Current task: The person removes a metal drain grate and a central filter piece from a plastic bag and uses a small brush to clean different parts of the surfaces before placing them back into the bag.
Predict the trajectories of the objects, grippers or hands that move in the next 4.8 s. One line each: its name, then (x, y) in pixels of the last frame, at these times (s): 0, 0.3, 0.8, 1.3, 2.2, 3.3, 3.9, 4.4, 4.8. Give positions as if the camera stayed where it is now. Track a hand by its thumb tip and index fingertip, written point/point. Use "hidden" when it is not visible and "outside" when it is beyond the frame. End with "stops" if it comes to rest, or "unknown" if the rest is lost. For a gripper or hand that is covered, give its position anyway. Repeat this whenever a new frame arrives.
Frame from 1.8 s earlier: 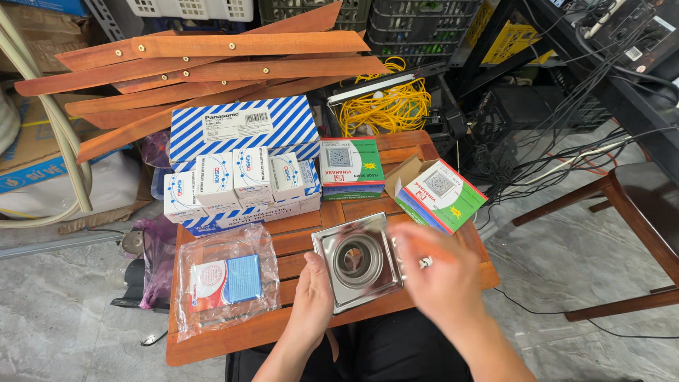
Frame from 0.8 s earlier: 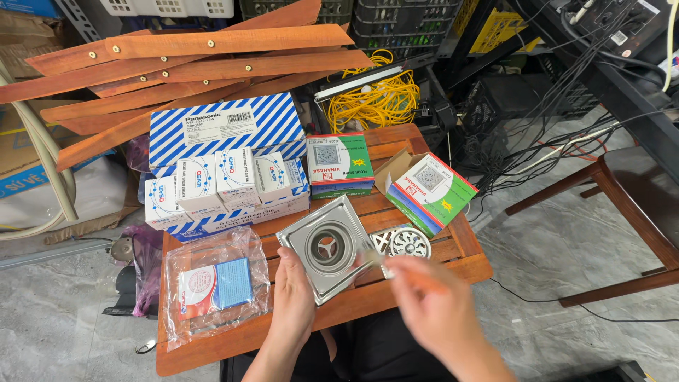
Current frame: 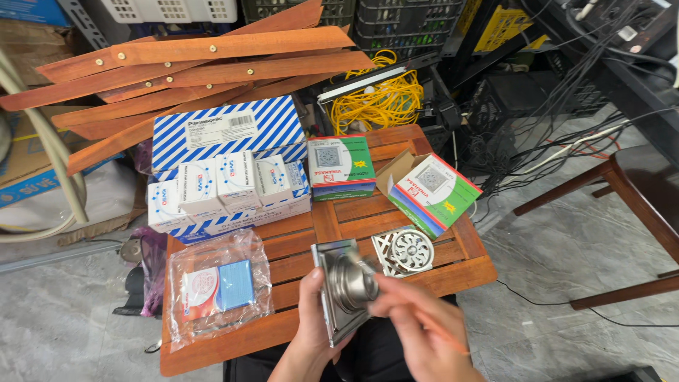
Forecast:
square steel drain body: (344, 289) (337, 295) (337, 294) (336, 297) (334, 285) (318, 283) (326, 291) (336, 301) (344, 307)
small orange-handled brush: (419, 311) (449, 278) (364, 297) (378, 287) (349, 310) (360, 330) (402, 274) (411, 268) (400, 269)
left hand: (323, 267)/(365, 270) (297, 284)/(370, 248) (292, 282)/(351, 271) (289, 279)/(348, 290) (288, 268)/(356, 268) (259, 275)/(339, 235) (263, 270)/(349, 244) (285, 268)/(366, 257) (295, 273)/(362, 265)
right hand: (390, 308)/(372, 282) (435, 266)/(417, 243) (349, 308)/(341, 282) (360, 300)/(346, 284) (337, 319)/(320, 298) (357, 328)/(345, 317) (386, 277)/(376, 266) (390, 262)/(382, 257) (374, 278)/(359, 274)

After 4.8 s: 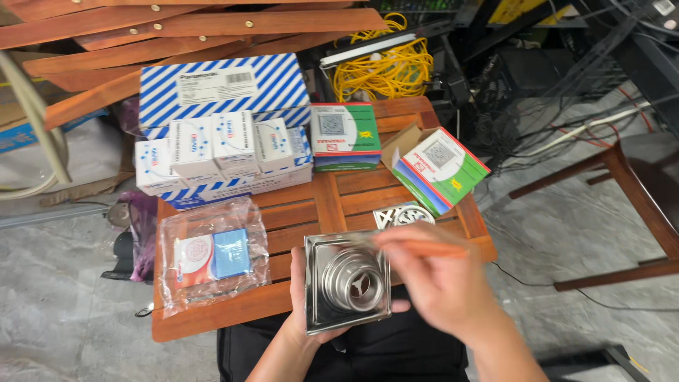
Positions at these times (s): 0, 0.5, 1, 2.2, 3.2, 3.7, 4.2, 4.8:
square steel drain body: (348, 280) (352, 281) (346, 269) (328, 263) (344, 274) (342, 274) (344, 274) (348, 282)
small orange-handled brush: (414, 245) (394, 251) (358, 314) (399, 312) (409, 294) (422, 259) (419, 283) (395, 288)
left hand: (299, 243)/(369, 240) (312, 247)/(384, 251) (304, 235)/(380, 244) (309, 237)/(387, 248) (309, 235)/(368, 252) (309, 238)/(366, 246) (300, 236)/(371, 246) (333, 247)/(377, 258)
right hand: (385, 253)/(369, 248) (379, 247)/(365, 243) (345, 310)/(329, 292) (383, 303)/(370, 291) (383, 297)/(365, 291) (401, 268)/(388, 260) (397, 280)/(382, 277) (379, 286)/(364, 274)

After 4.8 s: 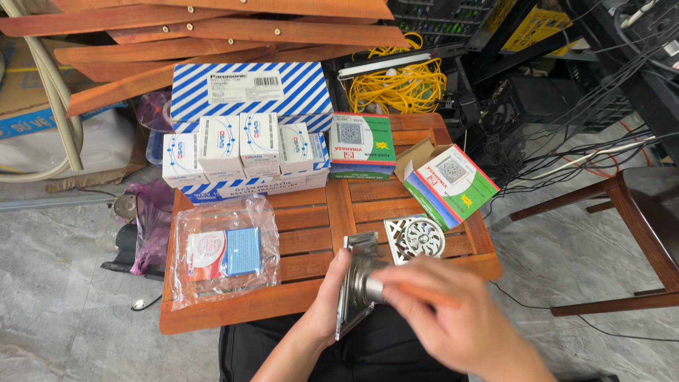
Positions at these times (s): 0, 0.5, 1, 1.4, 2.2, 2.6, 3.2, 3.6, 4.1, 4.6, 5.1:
square steel drain body: (356, 284) (356, 287) (357, 288) (328, 267) (355, 289) (359, 288) (358, 284) (352, 281) (337, 269) (332, 268) (351, 288)
small orange-handled brush: (410, 291) (413, 264) (400, 244) (408, 300) (406, 251) (403, 258) (401, 263) (398, 291) (430, 281) (422, 324) (462, 275)
left hand: (343, 249)/(386, 263) (318, 247)/(391, 260) (323, 246)/(367, 255) (300, 243)/(374, 251) (310, 251)/(393, 253) (311, 248)/(392, 252) (319, 244)/(391, 253) (321, 238)/(386, 255) (286, 235)/(358, 244) (268, 248)/(355, 230) (286, 248)/(381, 248)
right hand: (394, 287)/(379, 275) (395, 263)/(377, 258) (375, 251)/(362, 243) (386, 313)/(375, 307) (391, 247)/(382, 243) (392, 253)/(378, 247) (377, 276)/(356, 262) (380, 282)/(362, 270) (404, 293)/(391, 278) (407, 315)/(393, 308) (439, 281)/(424, 267)

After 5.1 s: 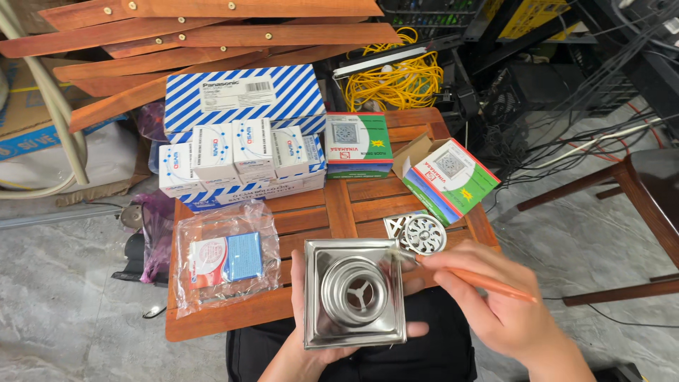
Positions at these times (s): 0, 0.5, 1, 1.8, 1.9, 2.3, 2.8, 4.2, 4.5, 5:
square steel drain body: (354, 292) (360, 299) (366, 309) (355, 285) (351, 284) (348, 240) (336, 233) (320, 247) (345, 241) (340, 233)
small orange-handled brush: (464, 275) (445, 276) (436, 273) (378, 318) (409, 281) (431, 240) (433, 229) (392, 250) (473, 248) (478, 249)
left hand: (288, 255)/(383, 250) (305, 253)/(404, 268) (318, 258)/(412, 274) (309, 250)/(392, 255) (304, 242)/(387, 246) (295, 206)/(381, 204) (276, 201)/(362, 189) (336, 235)/(303, 196) (383, 243)/(317, 189) (379, 225)/(309, 190)
right hand: (440, 282)/(425, 268) (421, 272)/(397, 267) (415, 270)/(396, 261) (358, 336)/(345, 306) (380, 295)/(365, 273) (404, 245)/(385, 233) (397, 232)/(376, 222) (384, 247)/(380, 247) (456, 250)/(458, 256) (438, 266)/(469, 261)

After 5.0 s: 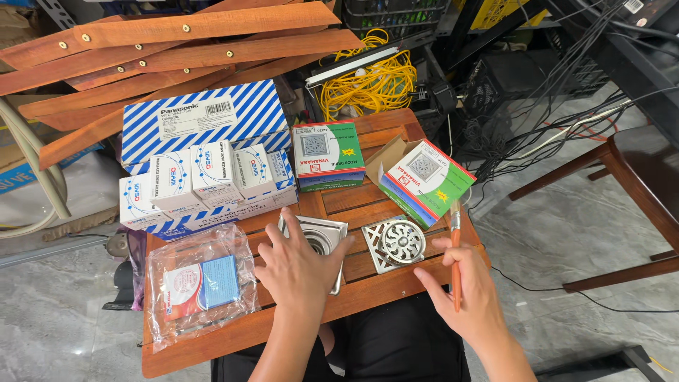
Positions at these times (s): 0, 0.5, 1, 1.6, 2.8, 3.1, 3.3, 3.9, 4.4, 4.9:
round metal filter piece: (402, 241) (398, 242) (368, 241) (316, 259) (321, 259) (321, 259) (321, 259) hidden hidden hidden
square patterned metal grate: (393, 244) (393, 244) (393, 244) (393, 244) (387, 282) (402, 286) (404, 265) (320, 260) (332, 257) (332, 257)
small orange-handled brush: (456, 255) (413, 236) (394, 236) (320, 241) (403, 275) (428, 295) (439, 283) (339, 277) (376, 254) (394, 256)
left hand: (356, 238)/(282, 209) (294, 261)/(266, 232) (295, 272)/(276, 240) (298, 276)/(286, 242) (309, 284)/(271, 247) (306, 282)/(281, 248) (303, 286)/(284, 249) (315, 287)/(290, 248) (304, 284)/(282, 252) (252, 287)/(243, 292)
right hand: (418, 275)/(448, 268) (400, 249)/(410, 245) (375, 255)/(391, 245) (327, 264)/(323, 259) (372, 319)/(403, 286) (424, 303)/(422, 316) (435, 270)/(432, 299) (335, 291)/(343, 294) (360, 274)/(371, 266) (408, 252)/(383, 236)

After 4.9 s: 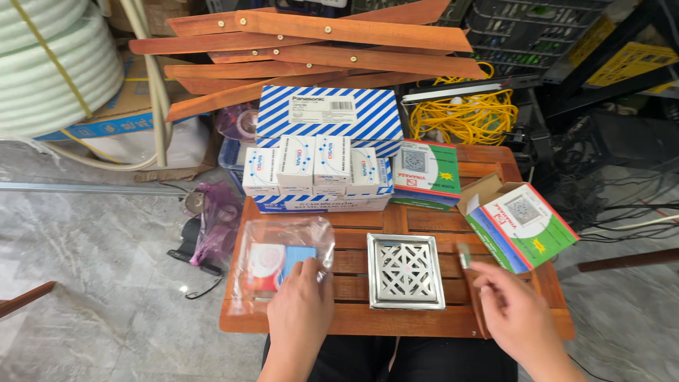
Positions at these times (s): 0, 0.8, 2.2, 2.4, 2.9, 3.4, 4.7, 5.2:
square steel drain body: (405, 271) (413, 265) (377, 309) (380, 307) (382, 299) (406, 287) (389, 300) (389, 285)
square patterned metal grate: (405, 271) (413, 265) hidden hidden hidden hidden (382, 283) (385, 264)
small orange-handled brush: (473, 289) hidden (491, 293) stops
clear plastic bag with printed card: (282, 265) (288, 263) (318, 278) (314, 273) (351, 282) (382, 277) (374, 311) (380, 290)
left hand: (323, 275)/(313, 277) (301, 284)/(312, 270) (364, 303)/(376, 290) (376, 314)/(394, 303) (402, 324)/(417, 315) (441, 360)/(453, 343) (360, 296)/(355, 282) (361, 290)/(364, 278)
right hand: (486, 290)/(462, 266) (431, 282)/(430, 262) (395, 328)/(405, 338) (398, 334)/(403, 336) (398, 335)/(407, 335) (464, 334)/(449, 304) (416, 302)/(403, 271) (424, 294)/(413, 261)

